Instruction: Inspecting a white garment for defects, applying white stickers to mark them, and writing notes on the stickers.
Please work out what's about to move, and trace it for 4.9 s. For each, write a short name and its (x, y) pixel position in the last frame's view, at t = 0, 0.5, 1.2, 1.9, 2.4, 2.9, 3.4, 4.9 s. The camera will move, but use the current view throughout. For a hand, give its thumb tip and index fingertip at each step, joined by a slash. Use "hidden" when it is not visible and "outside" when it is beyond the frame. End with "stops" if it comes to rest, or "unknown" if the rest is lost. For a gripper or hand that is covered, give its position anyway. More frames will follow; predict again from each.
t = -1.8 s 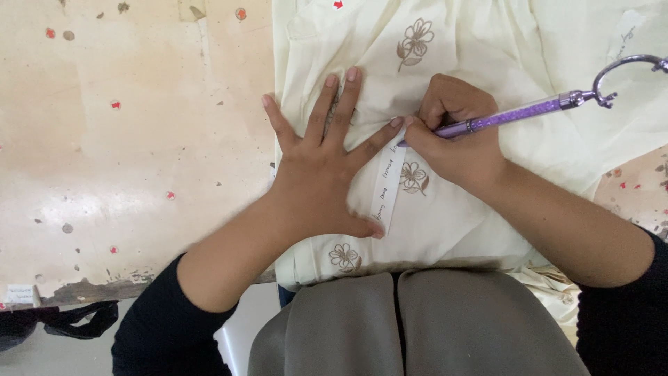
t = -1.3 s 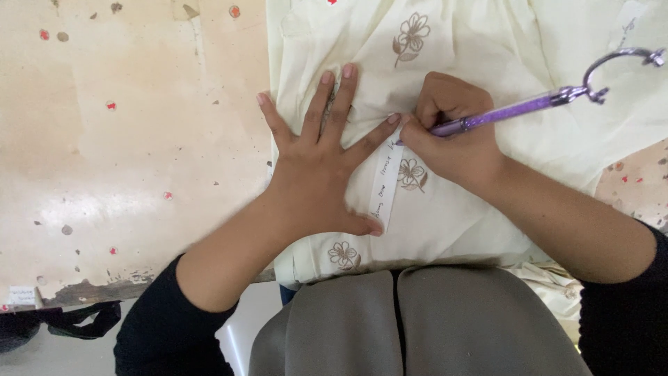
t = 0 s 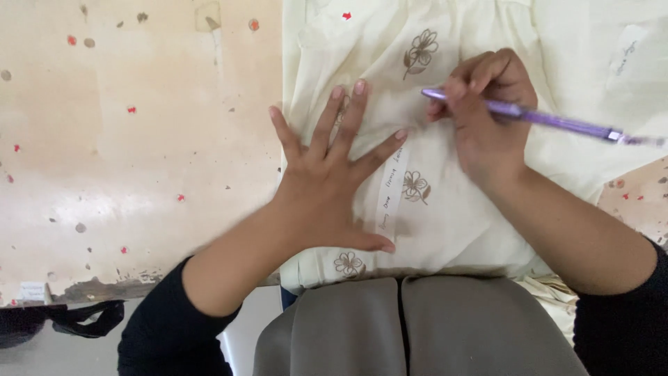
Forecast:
purple pen with silver ornament: (548, 120) (598, 118) (498, 211) (501, 206) (527, 216) (559, 192) (552, 181) (546, 227)
cream embroidered garment: (470, 144) (470, 144) (470, 144) (470, 144) (470, 144) (486, 129) (486, 123) (474, 137)
left hand: (394, 251)/(404, 130) (411, 190)/(414, 146) (409, 269)/(406, 190) (395, 266)/(401, 190) (394, 259)/(401, 191) (360, 62)/(354, 39) (345, 81)/(365, 83) (347, 201)/(371, 177)
right hand: (452, 84)/(473, 92) (525, 70)/(500, 90) (402, 221)/(438, 238) (398, 218)/(432, 231) (411, 211)/(446, 218) (473, 186)/(466, 209) (468, 186)/(456, 213) (423, 206)/(463, 215)

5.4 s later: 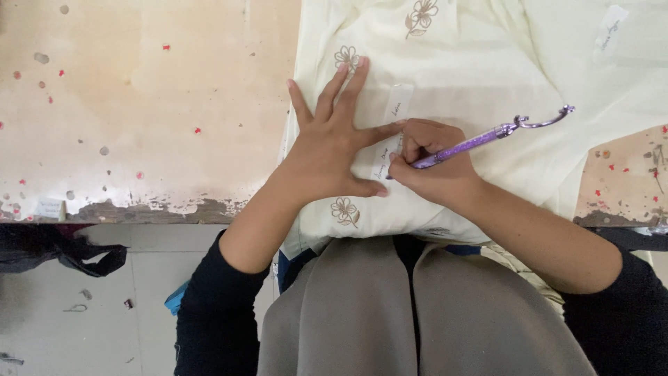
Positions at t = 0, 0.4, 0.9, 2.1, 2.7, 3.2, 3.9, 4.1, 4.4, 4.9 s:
purple pen with silver ornament: (476, 142) (473, 147) (480, 146) (486, 109) outside outside outside outside (507, 187) (498, 174)
left hand: (388, 196)/(403, 127) (384, 196)/(401, 125) (385, 195)/(402, 124) (384, 194)/(401, 125) (394, 196)/(411, 127) (391, 200)/(409, 128) (393, 185)/(389, 120) (391, 182)/(388, 125) (394, 183)/(385, 131) (390, 170)/(401, 122)
right hand: (396, 155)/(425, 162) (395, 156)/(423, 163) (399, 148)/(425, 159) (397, 131)/(428, 139) outside/(618, 58) unknown

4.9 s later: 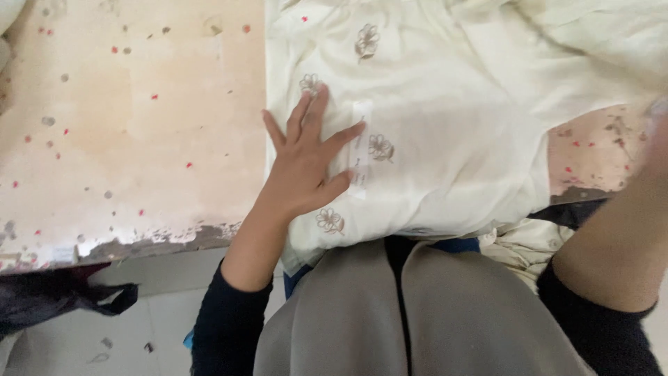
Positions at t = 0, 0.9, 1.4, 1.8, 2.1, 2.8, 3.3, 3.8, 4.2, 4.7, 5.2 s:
purple pen with silver ornament: (457, 162) (435, 142) (439, 138) (434, 139) (436, 137) (437, 143) (433, 136) (430, 139) (428, 143) (429, 140) (426, 124)
left hand: (357, 172)/(362, 130) (358, 197)/(357, 125) stops
right hand: (593, 89)/(540, 93) (362, 158)/(386, 160) (358, 154)/(384, 160) (363, 156)/(387, 159) (362, 155)/(386, 158) (361, 157)/(386, 162) (363, 153)/(387, 156) (362, 155)/(385, 157) (361, 155)/(384, 160) (362, 150)/(386, 155) (361, 144)/(383, 147)

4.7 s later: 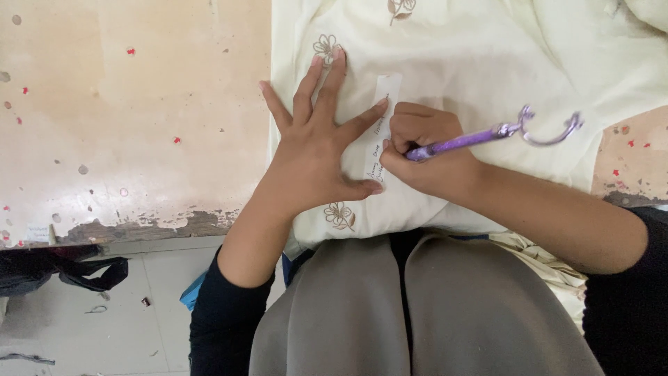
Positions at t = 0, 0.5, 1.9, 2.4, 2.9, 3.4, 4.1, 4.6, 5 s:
purple pen with silver ornament: (476, 139) (475, 117) (524, 96) (479, 82) (498, 75) (483, 79) (487, 82) (512, 67) (493, 62)
right hand: (389, 140)/(419, 152) (388, 133)/(418, 142) (402, 103)/(432, 122) (389, 97)/(420, 111) (398, 92)/(427, 107) (391, 97)/(422, 108) (394, 101)/(424, 111) (405, 87)/(434, 102) (398, 86)/(427, 97)

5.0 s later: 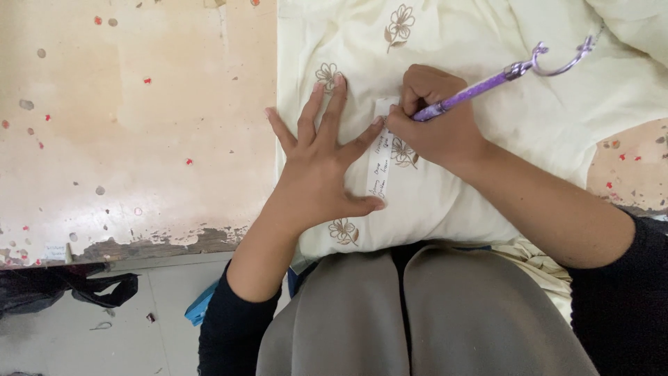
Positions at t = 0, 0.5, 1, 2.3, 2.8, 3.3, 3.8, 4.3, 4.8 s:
purple pen with silver ornament: (484, 86) (482, 92) (489, 92) outside outside (570, 162) (620, 114) (529, 182) (650, 151)
white tape roll with red core: hidden hidden hidden hidden outside (489, 149) (502, 135) (468, 168) (478, 133)
left hand: (381, 209)/(384, 121) (381, 210)/(385, 120) (382, 210)/(385, 121) (357, 116)/(343, 33) outside (448, 167)/(464, 168) (442, 165)/(479, 169) (435, 171)/(463, 191) (450, 182)/(448, 190)
right hand: (397, 108)/(424, 118) (400, 103)/(425, 118) (402, 102)/(426, 113) outside outside (572, 91)/(507, 60) (594, 26)/(536, 39) (491, 126)/(472, 134) outside/(631, 20)

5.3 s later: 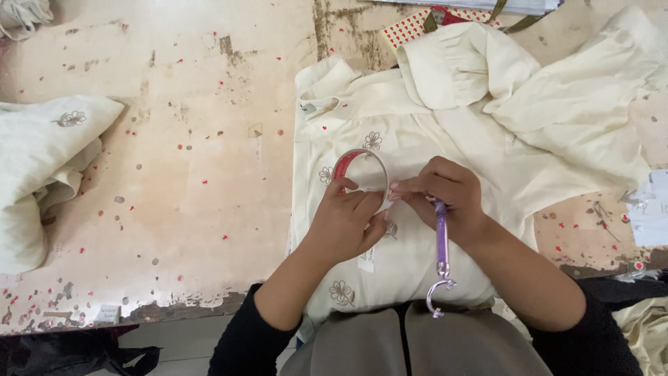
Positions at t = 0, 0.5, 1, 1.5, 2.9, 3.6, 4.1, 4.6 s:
purple pen with silver ornament: (441, 238) (405, 222) (447, 222) (605, 137) (373, 181) (482, 158) (449, 163) (447, 168)
white tape roll with red core: (360, 178) (358, 173) (348, 173) (208, 141) (225, 126) stops
strip of white tape: hidden hidden (387, 196) (518, 127) hidden (398, 191) stops
left hand: (387, 212)/(381, 207) (381, 214)/(374, 207) (362, 208)/(359, 214) (222, 161)/(237, 164) (409, 269)/(409, 210) (399, 204)/(398, 179) (393, 207)/(391, 166) (392, 207)/(391, 164)
right hand: (395, 191)/(394, 185) (385, 192)/(393, 185) (403, 178)/(406, 188) (514, 148)/(518, 139) (390, 181)/(397, 175) (407, 151)/(419, 154) (392, 180)/(411, 185) (391, 178)/(409, 184)

